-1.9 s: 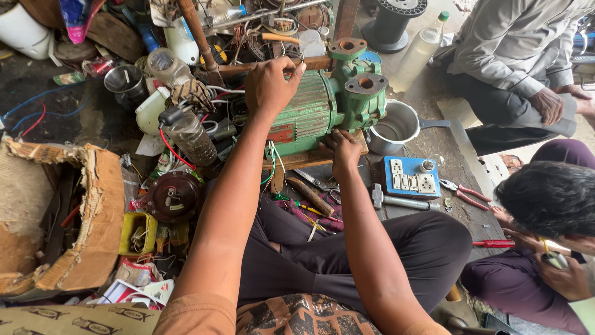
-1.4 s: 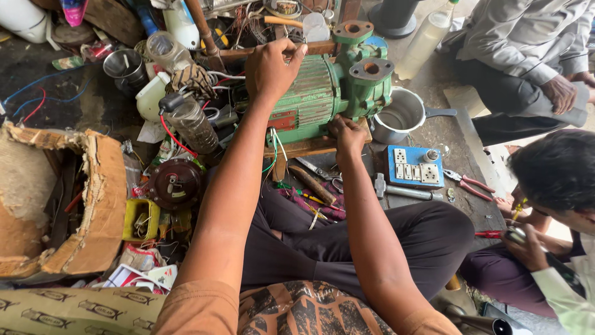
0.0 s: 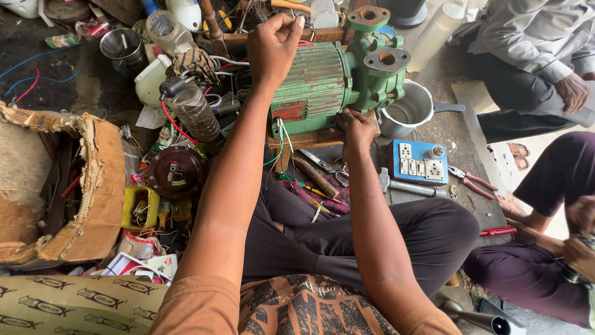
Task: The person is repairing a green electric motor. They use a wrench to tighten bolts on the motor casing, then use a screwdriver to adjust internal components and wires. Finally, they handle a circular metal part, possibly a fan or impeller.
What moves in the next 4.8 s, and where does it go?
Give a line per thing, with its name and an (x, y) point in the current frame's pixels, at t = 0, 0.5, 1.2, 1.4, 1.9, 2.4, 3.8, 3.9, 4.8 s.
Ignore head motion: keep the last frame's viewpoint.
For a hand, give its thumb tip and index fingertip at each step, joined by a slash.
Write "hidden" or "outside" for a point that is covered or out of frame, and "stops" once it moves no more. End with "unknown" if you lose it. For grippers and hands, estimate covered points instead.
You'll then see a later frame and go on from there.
left hand: (303, 17)/(298, 28) (300, 16)/(298, 29) (220, 72)/(241, 72) (229, 69)/(248, 68) (234, 66)/(253, 65) (239, 68)/(255, 67) (238, 70)/(253, 73) (233, 67)/(249, 71) (306, 28)/(294, 24)
right hand: (347, 110)/(344, 109) (351, 107)/(346, 110) (365, 107)/(365, 106) (372, 116)/(372, 112) (385, 118)/(388, 114) (400, 120)/(396, 113) (371, 104)/(368, 99) (375, 105)/(373, 100) (342, 95)/(338, 98)

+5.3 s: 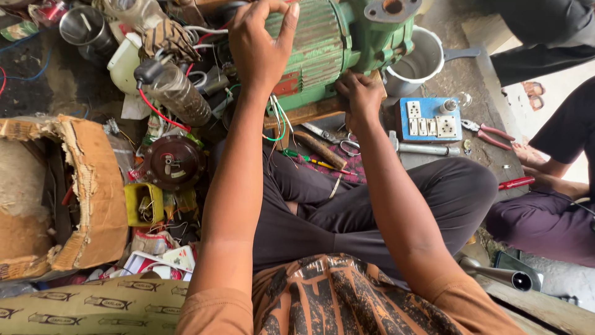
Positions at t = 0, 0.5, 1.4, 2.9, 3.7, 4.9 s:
silver metal wrench: hidden (372, 129) (394, 122) (376, 116) (372, 90) (369, 79)
left hand: (296, 7)/(284, 17) (290, 8)/(281, 12) (282, 2)/(274, 12) (279, 7)/(272, 17) stops
right hand: (347, 71)/(340, 75) (357, 153)/(355, 150) (377, 138)/(386, 132) (383, 135)/(379, 122) (352, 89)/(346, 85) (344, 80)/(342, 83)

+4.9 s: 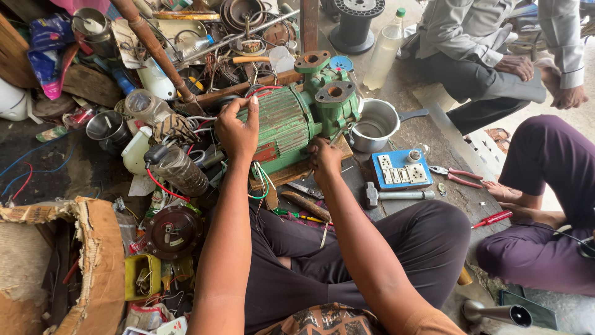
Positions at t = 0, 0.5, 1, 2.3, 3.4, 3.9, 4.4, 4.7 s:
silver metal wrench: (336, 138) (337, 137) (336, 137) (337, 138) (366, 202) (347, 181) (335, 165) (328, 162)
right hand: (316, 141)/(315, 143) (315, 139)/(316, 143) (315, 141)/(315, 144) (315, 141)/(316, 142) (348, 196)/(349, 184) (337, 216)/(339, 185) (331, 169)/(332, 159) (328, 167)/(326, 152)

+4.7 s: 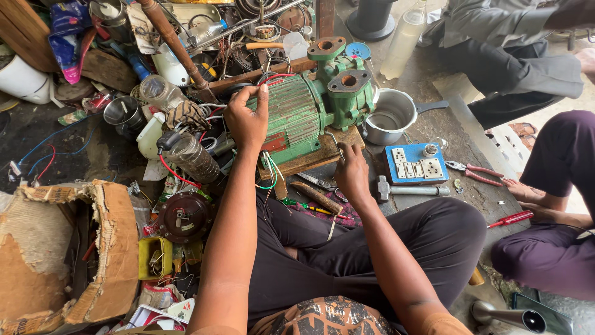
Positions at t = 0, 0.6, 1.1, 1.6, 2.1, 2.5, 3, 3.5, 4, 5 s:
silver metal wrench: (341, 154) (340, 148) (338, 152) (338, 151) (338, 141) (340, 152) (336, 153) stops
right hand: (340, 160)/(339, 145) (339, 158)/(338, 141) (338, 158)/(338, 144) (338, 156)/(336, 143) (345, 147)/(333, 134) (340, 158)/(339, 145) (335, 156)/(335, 144) (344, 168)/(342, 151) (350, 132)/(353, 136) (343, 174)/(343, 164)

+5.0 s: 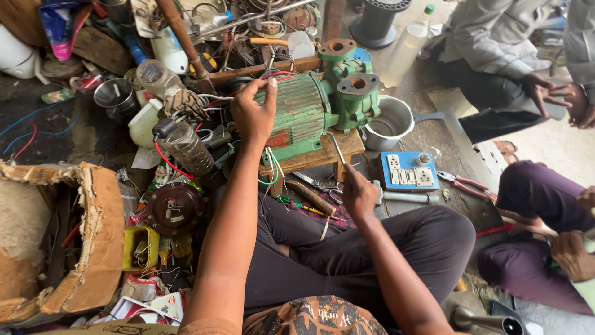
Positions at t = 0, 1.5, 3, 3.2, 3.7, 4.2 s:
silver metal wrench: (339, 154) (344, 153) (342, 150) (344, 150) (340, 150) (344, 135)
right hand: (345, 174)/(346, 164) (349, 175)/(351, 165) (347, 175)/(348, 158) (349, 174)/(350, 158) (341, 176)/(345, 160) (359, 152)/(353, 142)

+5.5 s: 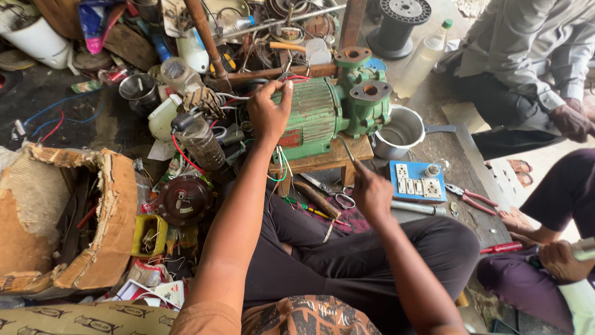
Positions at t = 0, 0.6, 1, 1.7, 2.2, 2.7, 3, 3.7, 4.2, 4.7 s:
silver metal wrench: (349, 154) (353, 153) (351, 158) (352, 158) (364, 152) (354, 157) (350, 161) (355, 148) (349, 162) (351, 161)
right hand: (357, 176)/(355, 162) (361, 172)/(360, 159) (355, 179)/(357, 165) (358, 182)/(358, 166) (379, 172)/(372, 161) (359, 179)/(359, 163) (353, 184)/(354, 168) (370, 163)/(362, 155) (353, 182)/(354, 165) (351, 181)/(354, 164)

